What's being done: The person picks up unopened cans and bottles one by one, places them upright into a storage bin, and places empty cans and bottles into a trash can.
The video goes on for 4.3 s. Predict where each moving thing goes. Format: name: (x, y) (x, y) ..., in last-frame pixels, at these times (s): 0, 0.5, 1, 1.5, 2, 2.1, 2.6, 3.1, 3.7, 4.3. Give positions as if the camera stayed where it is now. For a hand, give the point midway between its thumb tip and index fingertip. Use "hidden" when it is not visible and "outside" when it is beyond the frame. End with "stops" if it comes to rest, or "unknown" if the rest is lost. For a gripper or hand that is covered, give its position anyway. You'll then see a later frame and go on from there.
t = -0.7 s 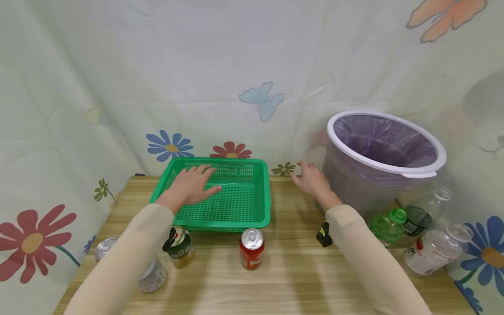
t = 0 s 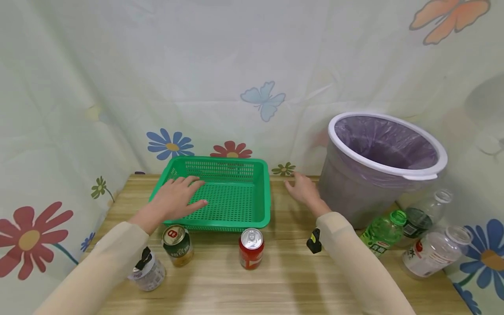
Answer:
left hand: (211, 191) (198, 200) (178, 207) (154, 208) (140, 216) (139, 218) (137, 226) (134, 234) (135, 244) (134, 249)
right hand: (291, 177) (283, 180) (274, 183) (270, 181) (269, 183) stops

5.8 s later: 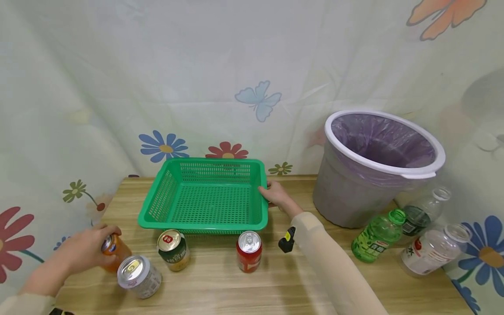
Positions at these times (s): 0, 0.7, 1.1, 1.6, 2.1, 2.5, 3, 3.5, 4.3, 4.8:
orange soda can: (115, 252) (110, 230) (112, 213) (127, 198) (147, 189) (160, 187) (170, 189) (174, 191) (176, 198) (178, 199)
left hand: (129, 246) (123, 223) (124, 206) (140, 191) (160, 183) (174, 181) (183, 184) (186, 184) (189, 191) (191, 192)

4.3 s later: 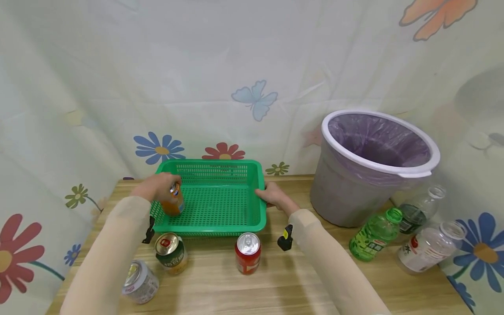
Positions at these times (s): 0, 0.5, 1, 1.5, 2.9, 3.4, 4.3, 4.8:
orange soda can: (172, 199) (174, 201) (175, 201) (175, 202) (180, 188) (180, 185) stops
left hand: (185, 193) (188, 193) (188, 194) (188, 194) (191, 180) (192, 176) stops

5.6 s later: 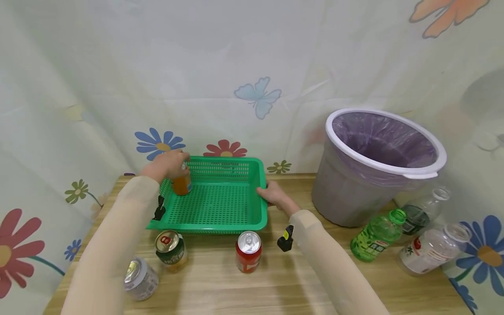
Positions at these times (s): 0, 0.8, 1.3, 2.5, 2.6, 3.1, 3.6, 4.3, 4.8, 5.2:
left hand: (196, 166) (195, 176) (189, 192) (171, 229) (169, 232) (166, 249) (159, 262) (158, 275) stops

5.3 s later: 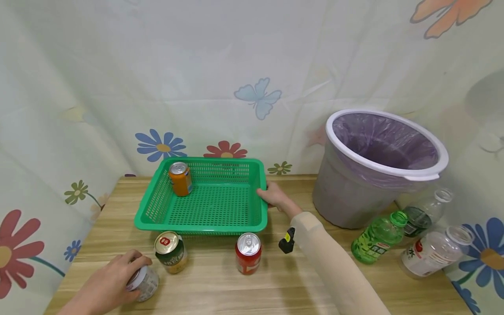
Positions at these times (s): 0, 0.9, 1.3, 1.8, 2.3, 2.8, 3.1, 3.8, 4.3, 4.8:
silver-white can: (143, 281) (143, 282) (142, 280) (138, 275) (135, 269) (131, 258) (129, 253) (126, 237) (138, 225) (149, 214)
left hand: (156, 276) (156, 275) (155, 274) (151, 269) (147, 261) (145, 251) (142, 246) (140, 231) (149, 218) (158, 210)

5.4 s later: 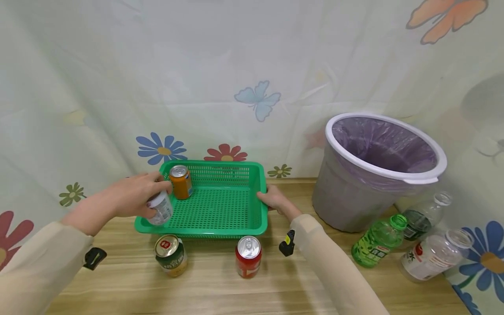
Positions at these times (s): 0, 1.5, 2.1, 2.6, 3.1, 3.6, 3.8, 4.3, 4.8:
silver-white can: (158, 207) (176, 207) (178, 207) (176, 205) (177, 204) stops
left hand: (169, 204) (188, 202) (190, 202) (189, 197) (188, 197) (188, 197) (189, 195) (190, 192) (190, 191)

